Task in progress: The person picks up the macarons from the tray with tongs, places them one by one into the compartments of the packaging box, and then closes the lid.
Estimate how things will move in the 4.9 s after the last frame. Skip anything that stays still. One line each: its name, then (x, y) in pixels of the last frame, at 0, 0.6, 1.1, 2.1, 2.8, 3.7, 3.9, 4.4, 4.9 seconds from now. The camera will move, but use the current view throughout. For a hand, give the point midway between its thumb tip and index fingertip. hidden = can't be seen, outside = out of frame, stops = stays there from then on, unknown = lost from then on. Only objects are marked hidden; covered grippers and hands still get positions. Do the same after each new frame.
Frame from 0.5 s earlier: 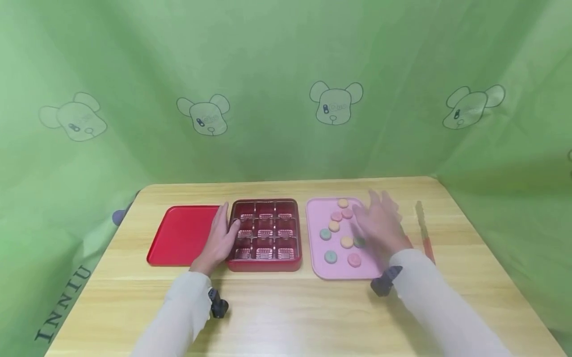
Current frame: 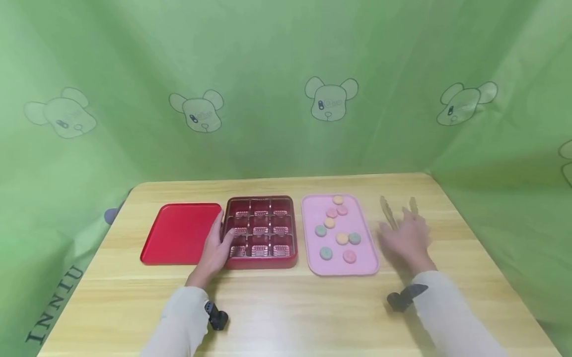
metal tongs with red handles: (408, 226) (409, 233) (406, 232) (404, 235) (407, 240) (398, 257) (393, 264) (388, 269) (387, 271)
left hand: (242, 219) (240, 229) stops
right hand: (404, 209) (421, 232) (415, 233) (412, 241) (417, 249) (414, 264) (409, 272) (406, 278) (406, 277)

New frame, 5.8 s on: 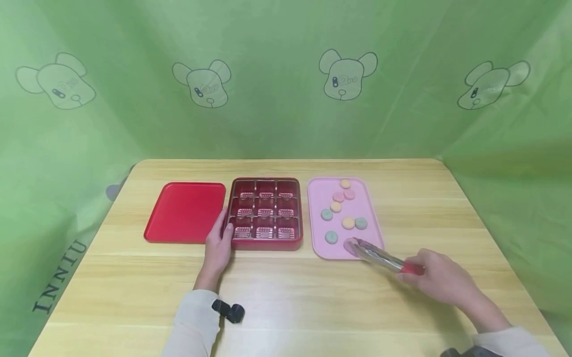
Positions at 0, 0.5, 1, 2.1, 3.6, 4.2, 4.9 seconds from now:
metal tongs with red handles: (397, 265) (397, 264) (392, 253) (332, 237) (350, 230) (371, 242) (375, 252)
pink macaron: (351, 245) (351, 245) (346, 233) (289, 225) (287, 231) stops
right hand: (409, 274) (410, 272) (406, 262) (352, 244) (362, 235) (382, 245) (387, 256)

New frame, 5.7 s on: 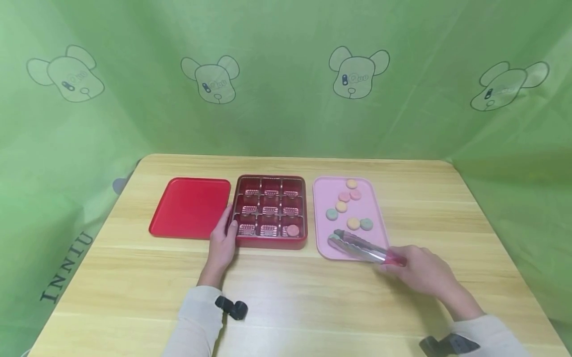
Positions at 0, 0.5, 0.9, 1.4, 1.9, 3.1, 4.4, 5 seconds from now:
metal tongs with red handles: (379, 255) (379, 252) (377, 241) (359, 229) (327, 225) (322, 227) (392, 231) (405, 244)
green macaron: (335, 239) (335, 236) (330, 227) (312, 216) (281, 217) (270, 230) stops
right hand: (392, 258) (392, 259) (392, 249) (375, 234) (344, 228) (337, 229) (402, 238) (415, 253)

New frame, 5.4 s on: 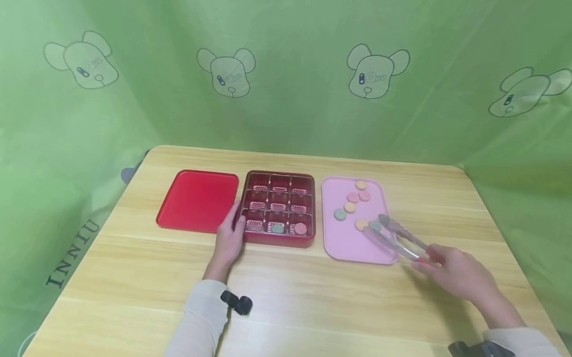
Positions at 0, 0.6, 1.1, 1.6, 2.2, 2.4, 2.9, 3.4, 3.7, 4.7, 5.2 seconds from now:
metal tongs with red handles: (416, 251) (416, 252) (417, 252) (417, 253) (411, 242) (403, 237) (373, 225) (372, 229) (375, 236) stops
green macaron: (374, 225) (374, 225) (376, 227) (377, 229) (370, 219) (362, 213) (333, 224) (333, 224) (333, 224) (335, 224) (338, 223)
right hand: (429, 263) (431, 264) (428, 260) (429, 258) (423, 250) (416, 243) (391, 233) (388, 237) (389, 246) stops

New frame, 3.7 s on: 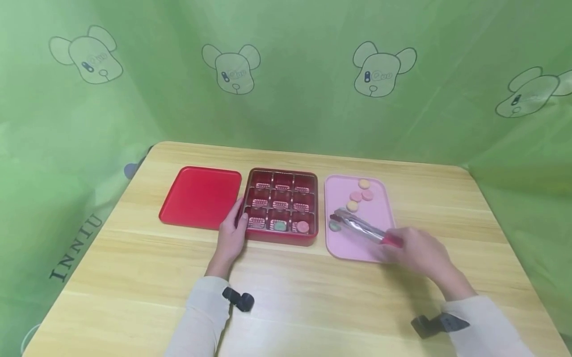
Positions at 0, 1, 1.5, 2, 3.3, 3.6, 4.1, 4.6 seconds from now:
metal tongs with red handles: (378, 236) (378, 240) (380, 239) (375, 229) (301, 218) (295, 218) (298, 218) (304, 219)
green macaron: (335, 225) (338, 223) (341, 222) (337, 211) (260, 206) (254, 208) (257, 222) (257, 222)
right hand: (392, 246) (392, 248) (392, 247) (392, 238) (314, 224) (309, 223) (311, 222) (318, 222)

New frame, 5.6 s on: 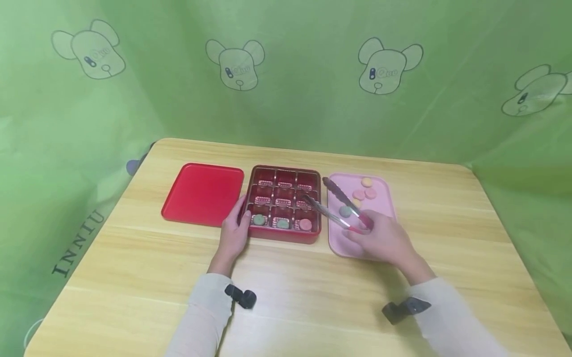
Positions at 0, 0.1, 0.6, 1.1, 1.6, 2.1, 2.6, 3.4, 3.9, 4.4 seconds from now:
metal tongs with red handles: (352, 219) (358, 222) (384, 229) (403, 245) (403, 252) (403, 252) (403, 252) (385, 231) (356, 216) (343, 215)
yellow macaron: (366, 222) (366, 222) (366, 222) (366, 222) (366, 222) (366, 222) (368, 223) (350, 204) (323, 193) (309, 194)
right hand: (364, 229) (369, 230) (395, 235) (414, 248) (414, 255) (415, 257) (414, 258) (399, 240) (374, 225) (359, 222)

